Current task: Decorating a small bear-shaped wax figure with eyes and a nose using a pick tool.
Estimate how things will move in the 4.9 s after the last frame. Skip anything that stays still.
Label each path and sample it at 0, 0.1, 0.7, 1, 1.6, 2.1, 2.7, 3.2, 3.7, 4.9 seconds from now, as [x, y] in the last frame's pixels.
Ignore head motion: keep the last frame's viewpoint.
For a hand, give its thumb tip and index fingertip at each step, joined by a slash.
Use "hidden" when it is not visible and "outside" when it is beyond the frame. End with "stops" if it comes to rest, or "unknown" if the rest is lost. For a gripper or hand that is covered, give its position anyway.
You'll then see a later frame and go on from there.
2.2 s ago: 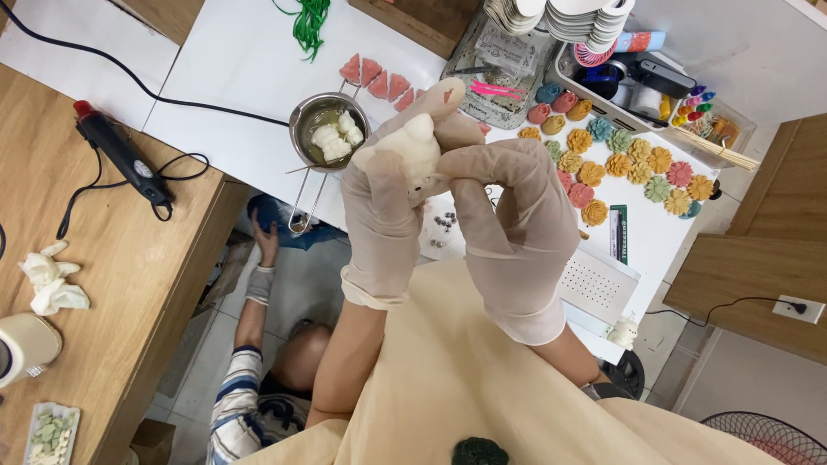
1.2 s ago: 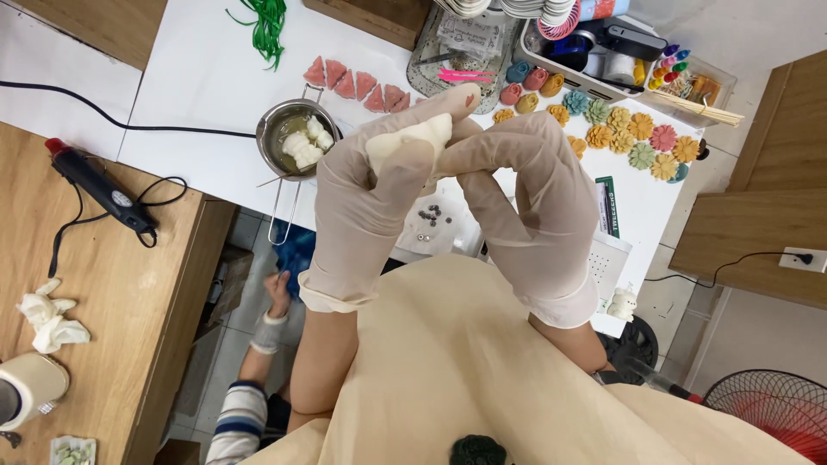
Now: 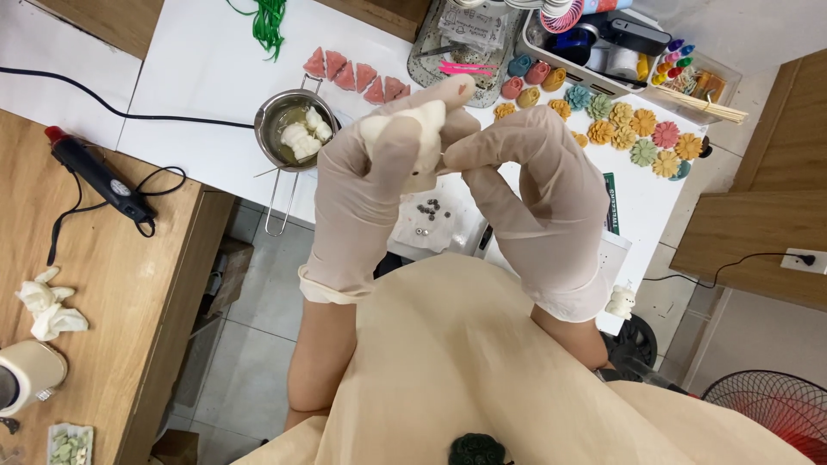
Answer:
white bear-shaped wax figure: [411, 132] [393, 141] [373, 158] [375, 157] [375, 160] [377, 171] [376, 170] [377, 164] [367, 173] [388, 182]
thin pick tool: [443, 171] [449, 153] [414, 179] [415, 180] [418, 186] [418, 191] [418, 192] [423, 189] [464, 151] [439, 139]
left hand: [410, 126]/[447, 103] [352, 127]/[420, 89] [316, 188]/[411, 123] [318, 197]/[405, 98] [326, 205]/[409, 122] [344, 188]/[397, 117] [352, 176]/[397, 116] [342, 191]/[397, 107] [323, 161]/[370, 125] [368, 159]/[394, 157]
right hand: [462, 173]/[463, 172] [465, 166]/[470, 153] [432, 191]/[440, 174] [431, 188]/[440, 177] [437, 196]/[446, 183] [438, 205]/[449, 189] [437, 203]/[448, 187] [444, 200]/[452, 184] [475, 158]/[481, 140] [454, 142]/[445, 137]

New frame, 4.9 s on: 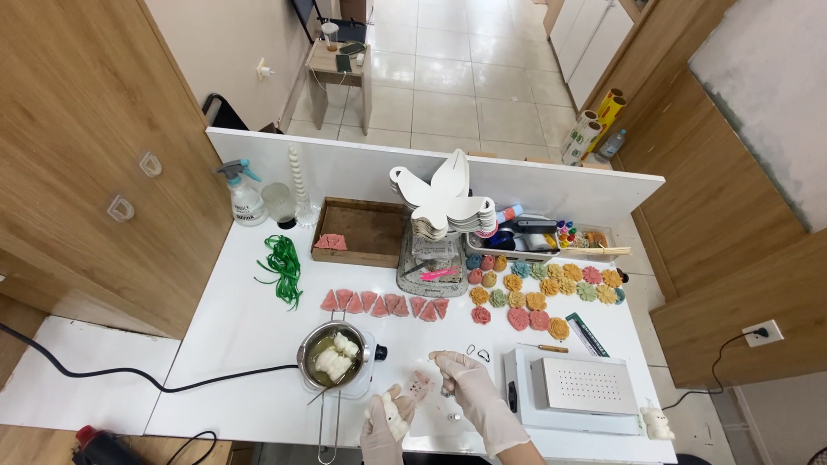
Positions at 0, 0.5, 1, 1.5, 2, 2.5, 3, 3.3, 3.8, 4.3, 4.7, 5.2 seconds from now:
white bear-shaped wax figure: [394, 416] [396, 431] [403, 455] [397, 449] [396, 450] [396, 450] [397, 451] [393, 445] [381, 387] [405, 344] stops
thin pick tool: [426, 360] [426, 364] [421, 385] [409, 375] [409, 405] [401, 405] [400, 405] [393, 384] [422, 374] [442, 335] [436, 362] [425, 361]
left hand: [373, 399]/[393, 390] [379, 415]/[397, 406] [384, 438]/[402, 433] [379, 435]/[397, 431] [375, 435]/[397, 431] [378, 434]/[396, 432] [379, 432]/[395, 433] [376, 430]/[393, 430] [340, 396]/[367, 353] [365, 361]/[388, 309] [381, 369]/[399, 327] [376, 371]/[391, 327]
right hand: [439, 359]/[431, 358] [437, 362]/[431, 362] [431, 380]/[423, 379] [419, 375]/[410, 369] [411, 399]/[408, 396] [401, 408]/[399, 405] [400, 406]/[400, 403] [396, 387]/[393, 385] [435, 378]/[422, 364] [445, 343]/[443, 323] [443, 366]/[448, 354] [431, 365]/[439, 357]

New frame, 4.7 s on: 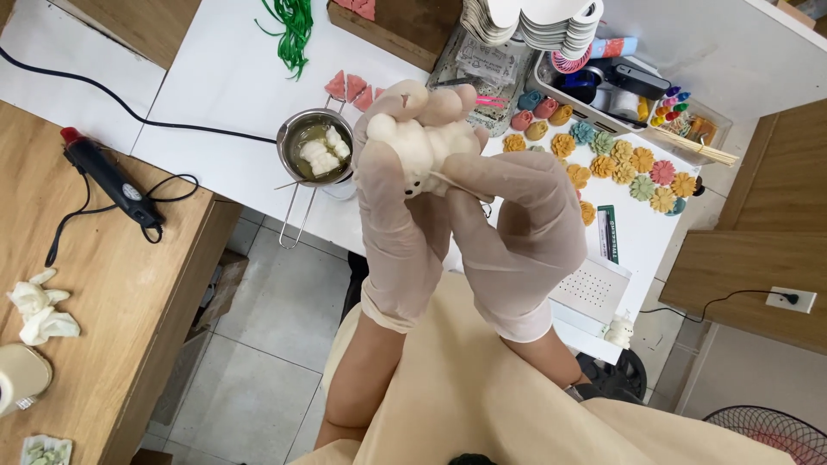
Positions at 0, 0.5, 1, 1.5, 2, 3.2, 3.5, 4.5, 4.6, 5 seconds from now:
white bear-shaped wax figure: [421, 152] [415, 150] [417, 151] [417, 150] [419, 149] [395, 180] stops
thin pick tool: [450, 182] [435, 174] [439, 171] [439, 173] [442, 169] [427, 187] stops
left hand: [362, 162]/[416, 111] [355, 162]/[405, 107] [360, 164]/[405, 111] [366, 158]/[407, 109] [368, 155]/[408, 109] [366, 160]/[408, 123] [369, 163]/[411, 124] [377, 152]/[413, 118] stops
right hand: [456, 190]/[470, 178] [441, 183]/[456, 177] [451, 179]/[464, 173] [455, 184]/[468, 179] [457, 179]/[467, 173] [449, 187]/[452, 186] [448, 186]/[451, 183] [447, 184]/[450, 178] stops

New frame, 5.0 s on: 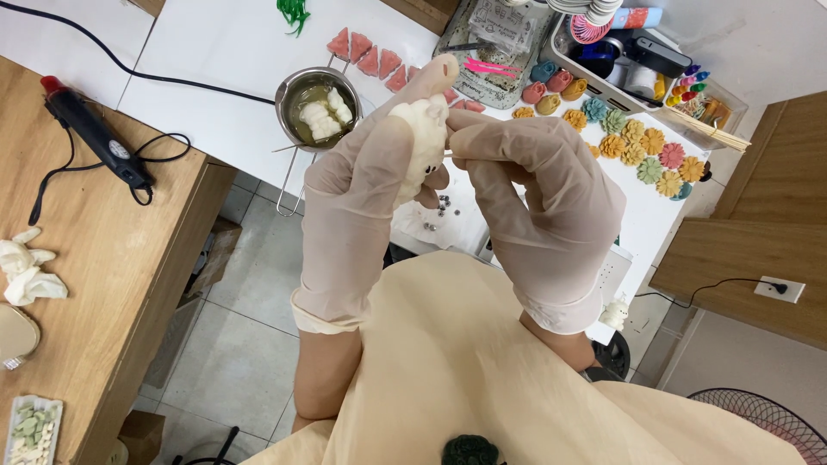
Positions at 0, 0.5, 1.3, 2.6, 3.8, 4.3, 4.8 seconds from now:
white bear-shaped wax figure: [421, 149] [421, 145] [421, 147] [411, 153] [408, 151] [407, 151] [381, 149]
left hand: [400, 120]/[438, 74] [405, 121]/[435, 75] [399, 125]/[432, 87] [384, 123]/[425, 89] [379, 103]/[434, 102] [372, 102]/[434, 105] [325, 88]/[436, 90]
right hand: [471, 155]/[478, 147] [464, 152]/[480, 143] [463, 155]/[468, 150] [456, 161]/[465, 155] [458, 158]/[466, 150] [461, 157]/[469, 149] [493, 164]/[499, 155]

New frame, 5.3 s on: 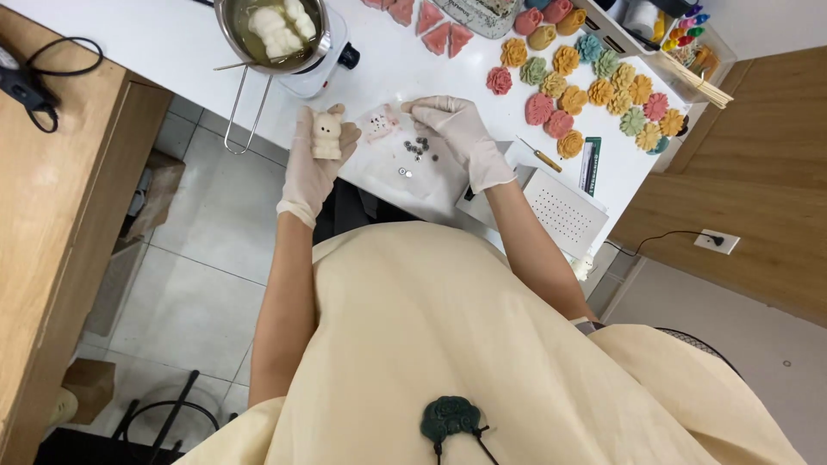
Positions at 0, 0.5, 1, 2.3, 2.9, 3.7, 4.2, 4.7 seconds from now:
white bear-shaped wax figure: [327, 134] [339, 140] [345, 141] [353, 131] [398, 114] [420, 118] stops
thin pick tool: [404, 110] [380, 111] [378, 115] [426, 113] [461, 96] [449, 115] [442, 114] [439, 115]
left hand: [300, 109]/[343, 110] [313, 120]/[345, 118] [322, 122]/[345, 121] [335, 111]/[358, 97] [327, 52]/[418, 40] [411, 98]/[435, 55] [407, 96]/[430, 53] [404, 91]/[427, 52]
right hand: [416, 114]/[409, 105] [384, 109]/[382, 104] [382, 114]/[381, 109] [439, 121]/[431, 109] [487, 100]/[475, 83] [459, 125]/[466, 105] [455, 121]/[458, 102] [451, 122]/[457, 104]

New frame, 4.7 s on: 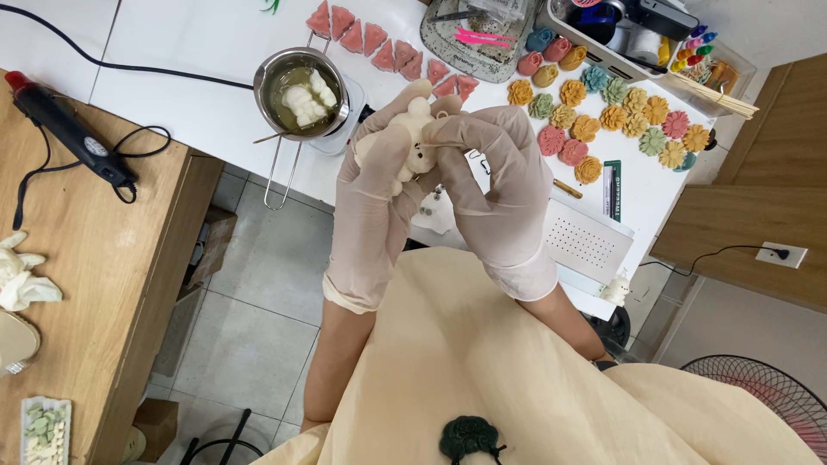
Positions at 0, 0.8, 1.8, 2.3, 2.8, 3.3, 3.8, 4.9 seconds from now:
white bear-shaped wax figure: [408, 145] [403, 140] [391, 134] stops
left hand: [393, 128]/[416, 92] [391, 130]/[411, 91] [394, 144]/[392, 82] [393, 141]/[391, 83] [395, 140]/[393, 79] [395, 139]/[393, 84] [403, 131]/[399, 85] [406, 130]/[400, 89]

